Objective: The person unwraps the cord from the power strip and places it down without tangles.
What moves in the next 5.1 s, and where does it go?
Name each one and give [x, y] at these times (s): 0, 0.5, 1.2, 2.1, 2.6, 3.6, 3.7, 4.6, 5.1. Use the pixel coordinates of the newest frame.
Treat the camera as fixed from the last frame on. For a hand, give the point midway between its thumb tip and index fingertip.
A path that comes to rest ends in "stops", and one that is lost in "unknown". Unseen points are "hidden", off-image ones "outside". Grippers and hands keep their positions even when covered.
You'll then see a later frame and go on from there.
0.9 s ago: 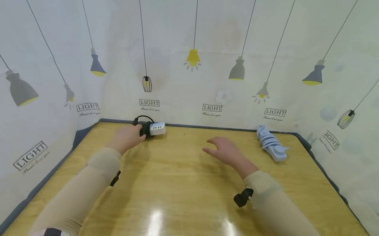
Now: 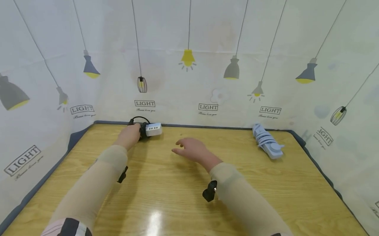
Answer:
white power strip with black cord: [144, 130] [144, 131] [146, 135] [160, 141] [168, 143] [174, 140] [175, 138] [177, 127] [172, 125]
left hand: [143, 131] [144, 131] [146, 130] [158, 135] [166, 138] [171, 137] [170, 136] [177, 137] [175, 132]
right hand: [176, 146] [175, 148] [173, 143] [174, 141] [178, 145] [186, 141] [187, 140] [189, 132] [184, 134]

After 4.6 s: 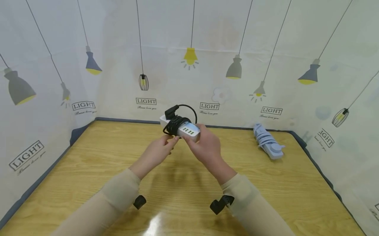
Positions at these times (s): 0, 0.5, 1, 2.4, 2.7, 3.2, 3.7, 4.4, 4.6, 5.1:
white power strip with black cord: [178, 125] [173, 123] [171, 126] [173, 137] [175, 139] [179, 141] [180, 138] [183, 133] [184, 133] [186, 134]
right hand: [190, 131] [185, 132] [180, 140] [190, 132] [193, 130] [192, 129] [193, 127] [195, 124] [197, 124] [198, 123]

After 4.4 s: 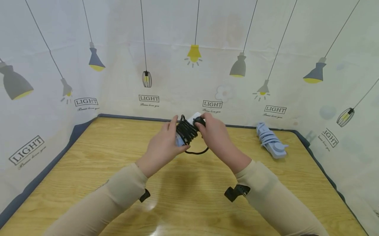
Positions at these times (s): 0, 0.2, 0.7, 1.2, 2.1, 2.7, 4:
white power strip with black cord: [187, 130] [187, 130] [190, 132] [187, 140] [188, 144] [186, 146] [186, 150]
right hand: [198, 122] [200, 122] [201, 120] [198, 126] [195, 128] [194, 131] [196, 135]

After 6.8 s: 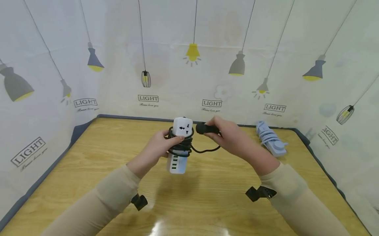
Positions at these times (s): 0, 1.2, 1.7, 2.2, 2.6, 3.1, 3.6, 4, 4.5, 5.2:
white power strip with black cord: [180, 145] [177, 143] [183, 150] [184, 156] [183, 157] [180, 156] [169, 150] [171, 155] [175, 165] [171, 159]
left hand: [182, 135] [179, 130] [185, 136] [187, 141] [186, 140] [181, 140] [171, 138] [173, 140] [179, 150] [173, 141]
right hand: [206, 131] [201, 147] [200, 149] [205, 137] [209, 127] [216, 117] [229, 119] [239, 116] [234, 103] [233, 99]

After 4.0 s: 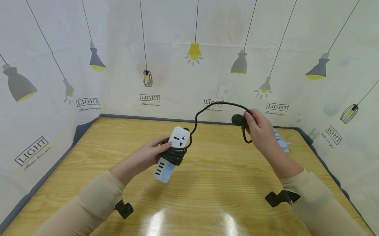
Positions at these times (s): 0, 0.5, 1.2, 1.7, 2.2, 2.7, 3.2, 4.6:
white power strip with black cord: [173, 155] [177, 164] [172, 158] [164, 148] [158, 144] [155, 143] [158, 143] [166, 141]
left hand: [175, 140] [181, 149] [175, 140] [166, 135] [157, 131] [154, 130] [156, 130] [164, 129]
right hand: [241, 116] [236, 103] [235, 98] [245, 105] [247, 116] [252, 126] [248, 137] [245, 146]

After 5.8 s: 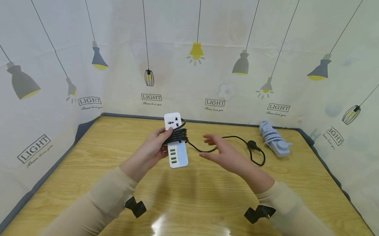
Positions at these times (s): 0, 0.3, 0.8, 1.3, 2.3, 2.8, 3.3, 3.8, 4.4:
white power strip with black cord: [176, 140] [178, 140] [182, 139] [182, 136] [187, 140] [187, 147] [187, 155] [187, 158] [183, 145]
left hand: [173, 128] [177, 132] [180, 130] [179, 128] [169, 126] [178, 140] [184, 152] [185, 156] [179, 147]
right hand: [201, 143] [191, 140] [186, 136] [186, 131] [191, 135] [189, 141] [185, 145] [184, 148] [198, 129]

